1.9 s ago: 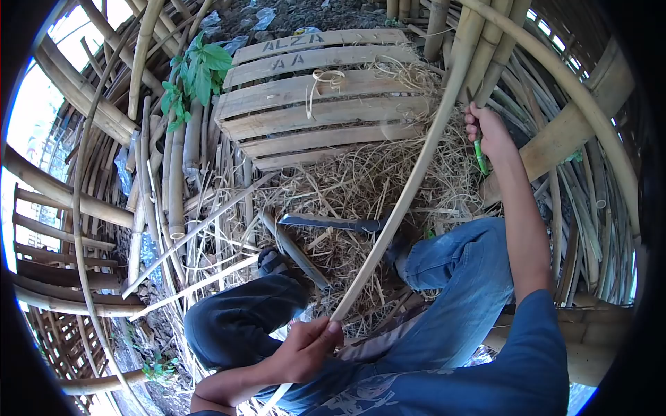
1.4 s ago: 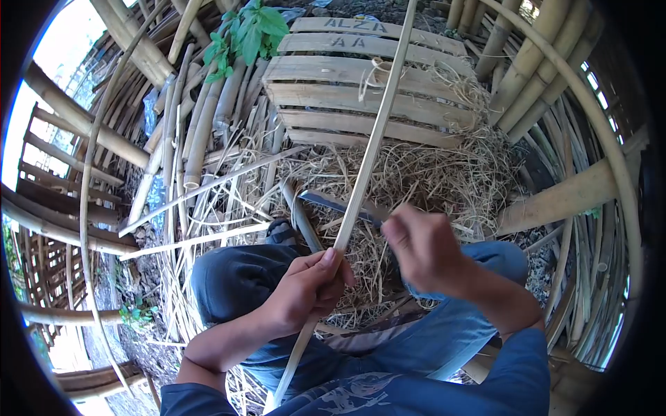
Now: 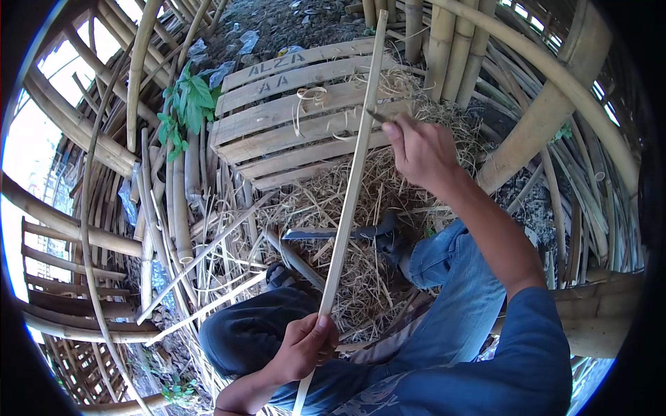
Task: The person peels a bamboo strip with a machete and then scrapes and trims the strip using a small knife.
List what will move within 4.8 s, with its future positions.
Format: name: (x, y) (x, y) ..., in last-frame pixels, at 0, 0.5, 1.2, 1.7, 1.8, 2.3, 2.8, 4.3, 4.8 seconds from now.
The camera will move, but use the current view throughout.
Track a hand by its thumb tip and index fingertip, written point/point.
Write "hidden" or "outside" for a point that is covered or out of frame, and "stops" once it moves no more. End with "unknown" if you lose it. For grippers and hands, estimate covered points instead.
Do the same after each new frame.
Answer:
long thin bamboo strip: (347, 220) (372, 225) (355, 228) (350, 220) (346, 221) (305, 234) (311, 239) (311, 247) (317, 247)
small knife with green handle: (395, 126) (443, 87) (480, 99) (460, 107) (444, 106) (336, 250) (343, 224) (352, 187) (362, 159)
left hand: (324, 314)/(335, 340) (331, 329)/(339, 353) (321, 326)/(330, 349) (321, 312)/(332, 338) (320, 309)/(332, 334) (301, 270)/(328, 281) (310, 261)/(325, 276) (307, 278)/(315, 294) (310, 288)/(319, 304)
right hand: (389, 123)/(400, 132) (433, 83)/(438, 96) (475, 88)/(479, 107) (443, 102)/(458, 111) (434, 103)/(447, 113) (330, 255)/(347, 249) (328, 227)/(345, 220) (335, 191)/(350, 183) (346, 162)/(360, 153)

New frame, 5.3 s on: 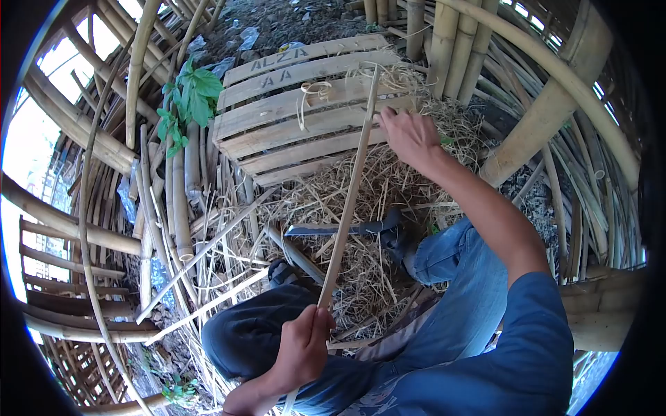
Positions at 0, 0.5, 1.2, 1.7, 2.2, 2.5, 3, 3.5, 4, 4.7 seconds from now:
long thin bamboo strip: (341, 237) (364, 246) (325, 228) (335, 246) (347, 245) (346, 245) (352, 241) stops
small knife with green handle: (400, 124) (429, 109) (384, 147) (348, 291) (354, 284) (354, 281) (390, 182) (360, 284) (360, 272) (361, 281)
left hand: (321, 310)/(329, 325) (315, 341)/(322, 352) (304, 310)/(321, 320) (325, 286)/(334, 290) (336, 285)/(346, 290) (335, 285)/(347, 289) (333, 296)/(342, 312) (337, 292)/(349, 302) (334, 292)/(343, 306) (336, 297)/(343, 312)
right hand: (380, 120)/(391, 119) (424, 100)/(430, 105) (378, 144)/(385, 151) (336, 295)/(341, 304) (343, 287)/(352, 297) (343, 283)/(349, 290) (388, 189)/(385, 192) (350, 284)/(353, 292) (355, 268)/(356, 274) (352, 281)/(355, 288)

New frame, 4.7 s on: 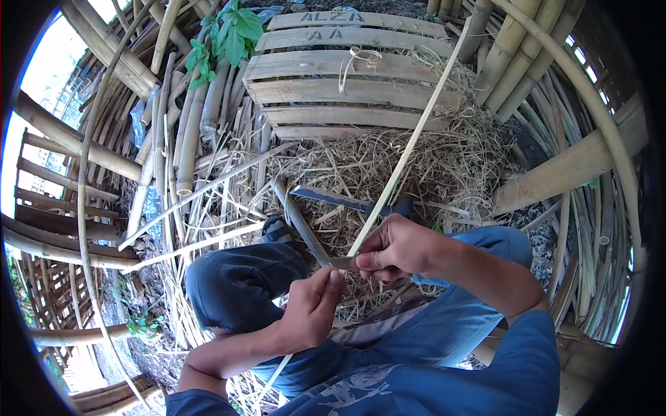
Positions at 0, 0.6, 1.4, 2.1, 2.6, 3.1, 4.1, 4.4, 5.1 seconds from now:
long thin bamboo strip: (371, 219) (369, 219) (367, 218) (382, 215) (404, 217) (416, 228) (409, 212) (393, 213) (369, 216)
small knife with green handle: (366, 264) (365, 261) (404, 201) (447, 164) (503, 135) (530, 130) (517, 116) (502, 114) (504, 113)
left hand: (335, 274)/(338, 292) (334, 274)/(336, 293) (334, 277)/(338, 296) (335, 289)/(338, 306) (334, 303)/(333, 323) (333, 313)/(330, 334) (320, 307)/(316, 325) (317, 307)/(314, 326) (310, 324)/(305, 320)
right hand: (357, 262)/(358, 270) (356, 259)/(357, 269) (396, 198)/(399, 210) (445, 151)/(449, 163) (496, 118)/(497, 122) (525, 109)/(528, 119) (507, 101)/(516, 116) (493, 98)/(500, 120) (511, 110)/(517, 123)

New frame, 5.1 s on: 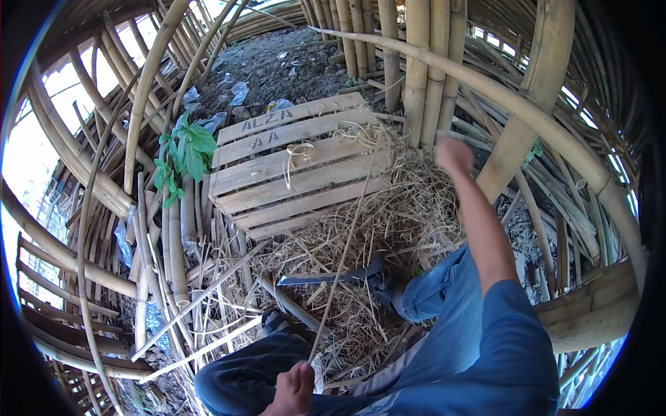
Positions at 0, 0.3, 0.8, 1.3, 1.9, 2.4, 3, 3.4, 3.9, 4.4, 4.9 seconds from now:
long thin bamboo strip: (336, 281) (317, 273) (298, 228) (325, 205) (312, 190) (280, 205) (267, 218) (306, 212) (316, 176) (290, 246) (279, 237)
small knife with green handle: (422, 150) (423, 149) (315, 199) (353, 149) (344, 147) (348, 154) (304, 181) (365, 187) (342, 137) (313, 232) (289, 252)
left hand: (318, 376)/(314, 375) (298, 358)/(311, 373) (290, 315)/(316, 329) (311, 246)/(333, 261) (300, 233)/(320, 246) (272, 225)/(289, 232) (256, 216)/(268, 225) (283, 210)/(292, 220) (295, 227)/(300, 252) (286, 264)/(304, 277) (277, 280)/(294, 300)
right hand: (431, 142)/(442, 149) (413, 136)/(425, 157) (288, 212)/(298, 222) (332, 147)/(331, 161) (323, 139)/(325, 159) (330, 131)/(327, 157) (295, 148)/(293, 182) (348, 176)/(345, 199) (336, 118)/(338, 138) (308, 227)/(322, 227) (280, 259)/(300, 249)

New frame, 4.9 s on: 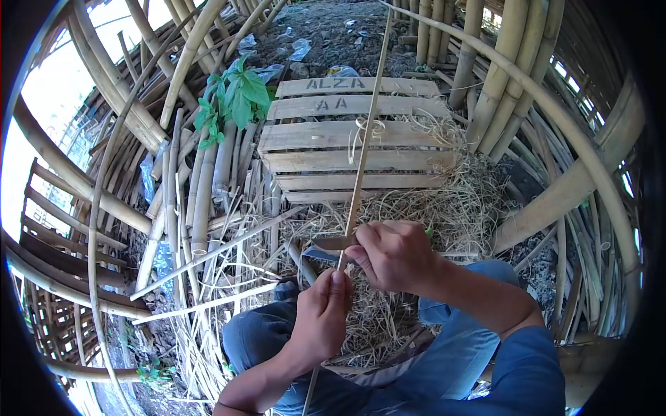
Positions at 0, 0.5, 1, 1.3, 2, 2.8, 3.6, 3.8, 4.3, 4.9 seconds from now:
long thin bamboo strip: (351, 224) (369, 234) (343, 230) (348, 233) (355, 226) (377, 234) (316, 245) (323, 254) (321, 258) (320, 248)
small knife with green handle: (359, 243) (411, 162) (352, 252) (355, 260) (386, 192) (444, 137) (442, 160) (339, 272) (336, 255) (336, 264)
left hand: (338, 272)/(350, 296) (347, 305)/(351, 322) (330, 300)/(333, 313) (332, 305)/(335, 317) (333, 314)/(332, 327) (317, 364)/(320, 361) (295, 329)/(312, 343) (303, 314)/(324, 329) stops
right hand: (349, 250)/(370, 242) (400, 164)/(410, 174) (343, 259)/(363, 256) (346, 256)/(365, 256) (376, 196)/(389, 203) (433, 137)/(440, 145) (433, 152)/(435, 165) (336, 275)/(354, 267) (321, 273)/(348, 271) (322, 274)/(344, 270)

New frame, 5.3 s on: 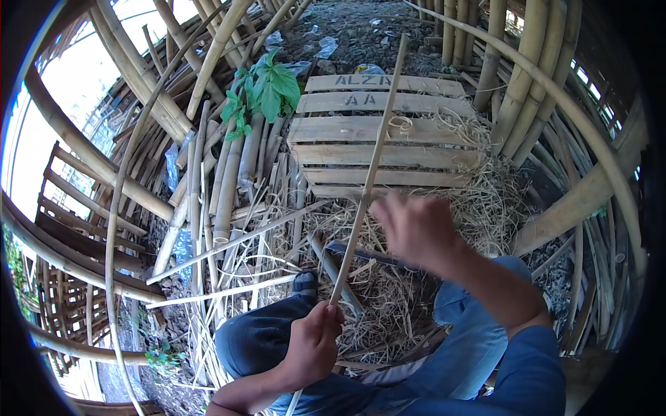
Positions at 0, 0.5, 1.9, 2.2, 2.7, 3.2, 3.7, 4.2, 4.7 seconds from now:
long thin bamboo strip: (355, 231) (354, 229) (407, 230) (415, 237) (400, 240) (352, 236) (377, 235) (385, 231) (384, 233)
small knife with green handle: (387, 205) (390, 202) (482, 139) (494, 140) (512, 149) (368, 281) (394, 247) (385, 279) (385, 277)
left hand: (333, 308)/(340, 322) (332, 307)/(341, 322) (343, 361)/(337, 359) (341, 365)/(340, 361) (337, 340)/(338, 344) (341, 279)/(353, 291) (358, 284)/(365, 298) (361, 289)/(364, 309) (361, 292)/(364, 313)
right hand: (370, 222)/(389, 226) (375, 208)/(397, 214) (470, 132)/(475, 141) (482, 133)/(488, 142) (508, 140)/(512, 153) (362, 281)/(366, 286) (384, 253)/(387, 263) (384, 263)/(385, 275) (379, 278)/(382, 289)

